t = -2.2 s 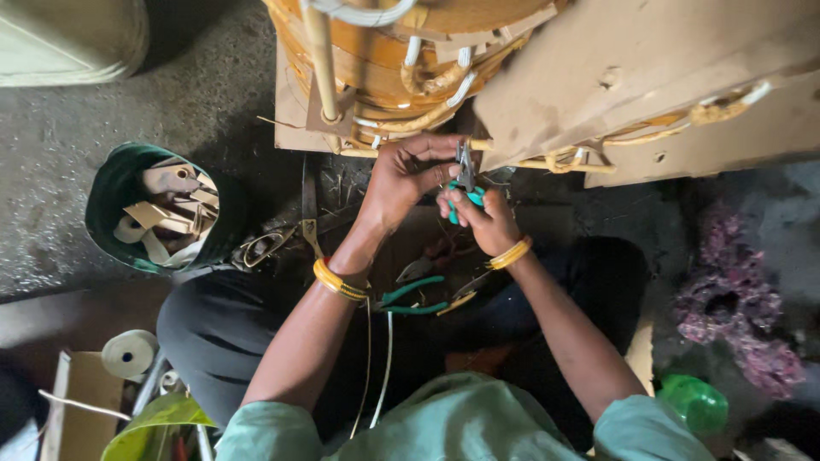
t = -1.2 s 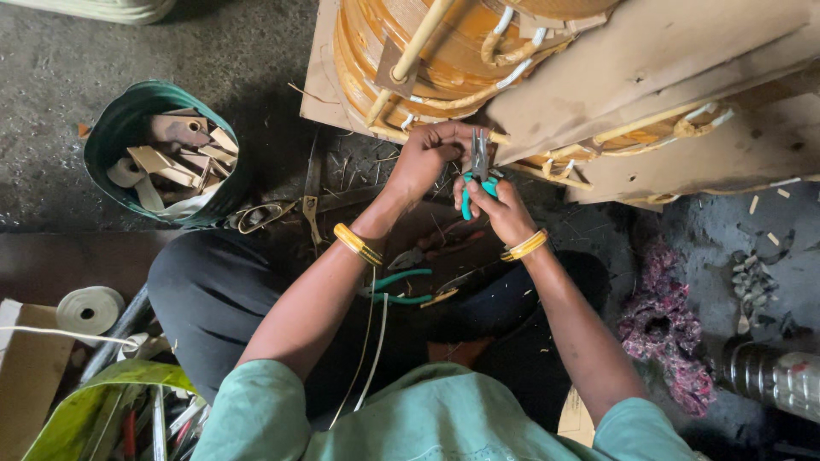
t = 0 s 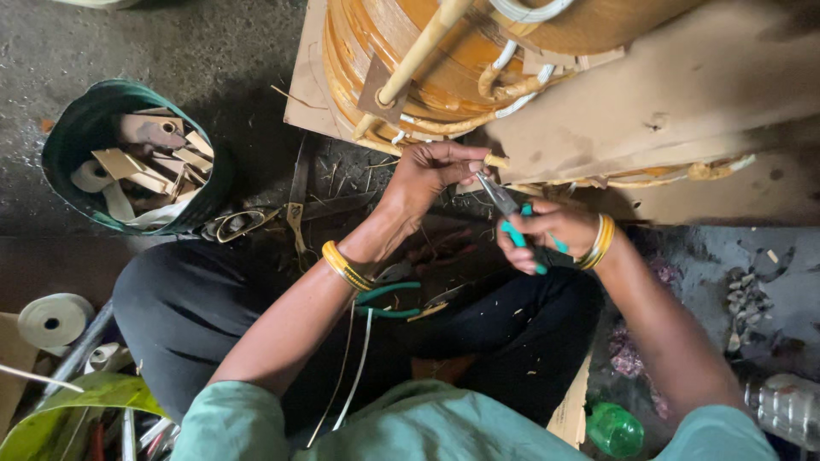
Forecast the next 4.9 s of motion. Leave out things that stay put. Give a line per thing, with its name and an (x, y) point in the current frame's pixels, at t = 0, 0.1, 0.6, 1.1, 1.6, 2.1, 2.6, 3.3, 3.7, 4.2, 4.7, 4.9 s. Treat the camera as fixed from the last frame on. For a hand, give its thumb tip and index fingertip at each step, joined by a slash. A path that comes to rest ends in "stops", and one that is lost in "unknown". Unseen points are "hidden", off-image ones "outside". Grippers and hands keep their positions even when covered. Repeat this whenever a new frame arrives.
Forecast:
teal-handled needle-nose pliers: (511, 214) (514, 215) (498, 214) (513, 203) (480, 235) (488, 201) (473, 219) (491, 314) stops
left hand: (470, 169)/(482, 153) (470, 170)/(482, 153) (474, 163)/(484, 150) (477, 167)/(486, 152) (461, 157)/(482, 142) (459, 156)/(479, 141) (454, 156)/(474, 136) (451, 150)/(475, 131) (452, 143)/(472, 125) (639, 190)/(643, 164) (595, 210)/(591, 216) (596, 228)/(591, 253)
right hand: (509, 222)/(515, 250) (517, 221)/(508, 251) (497, 219)/(512, 200) (500, 210)/(509, 195) (472, 247)/(458, 233) (476, 211)/(466, 203) (464, 236)/(455, 235) (520, 157)/(521, 141) (528, 164)/(525, 151) (711, 167)/(720, 156) (608, 268)/(614, 267) (557, 277)/(538, 279)

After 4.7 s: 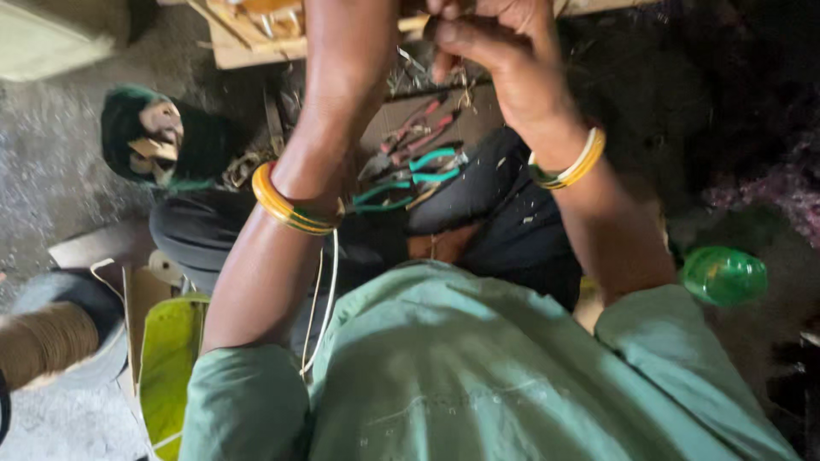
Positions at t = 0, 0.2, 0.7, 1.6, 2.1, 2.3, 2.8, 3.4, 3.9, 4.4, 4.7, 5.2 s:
thin metal scraping blade: hidden hidden hidden hidden outside (413, 7) (415, 60) (510, 138) (489, 136) (475, 134) (467, 133) (467, 133)
long white insulating sleeve: (332, 292) (332, 292) (332, 292) (332, 292) (332, 292) (332, 292) (332, 292) (332, 292) (332, 292) (332, 292) (305, 329) (255, 248)
thin transformer lead wire: hidden hidden outside outside outside outside outside (433, 8) stops
left hand: outside outside/(442, 28) outside outside outside/(459, 11) (434, 19)/(460, 24) (441, 83)/(465, 94) outside (378, 151)/(399, 112) (304, 261)/(294, 252) (361, 254)/(352, 236) (307, 203)/(306, 186)
right hand: (448, 31)/(450, 25) (462, 85)/(447, 97) (451, 146)/(445, 135) outside outside outside (481, 45)/(482, 25) (544, 141)/(550, 130) (530, 149)/(533, 141) (443, 179)/(450, 157) (433, 184)/(419, 160) (387, 201)/(380, 175)

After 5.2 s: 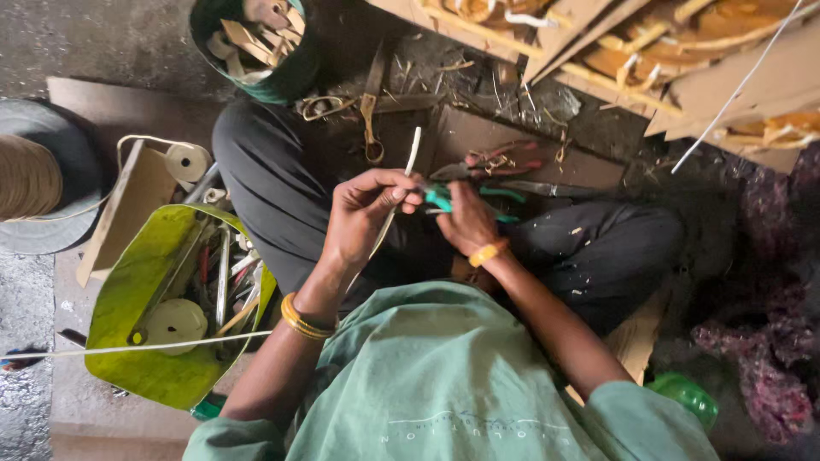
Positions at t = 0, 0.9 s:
green-handled wire cutters: (437, 200) (492, 212)
long white insulating sleeve: (388, 222) (477, 230)
left hand: (406, 186)/(413, 168) (456, 219)/(498, 173)
right hand: (443, 208)/(449, 181) (467, 228)/(465, 195)

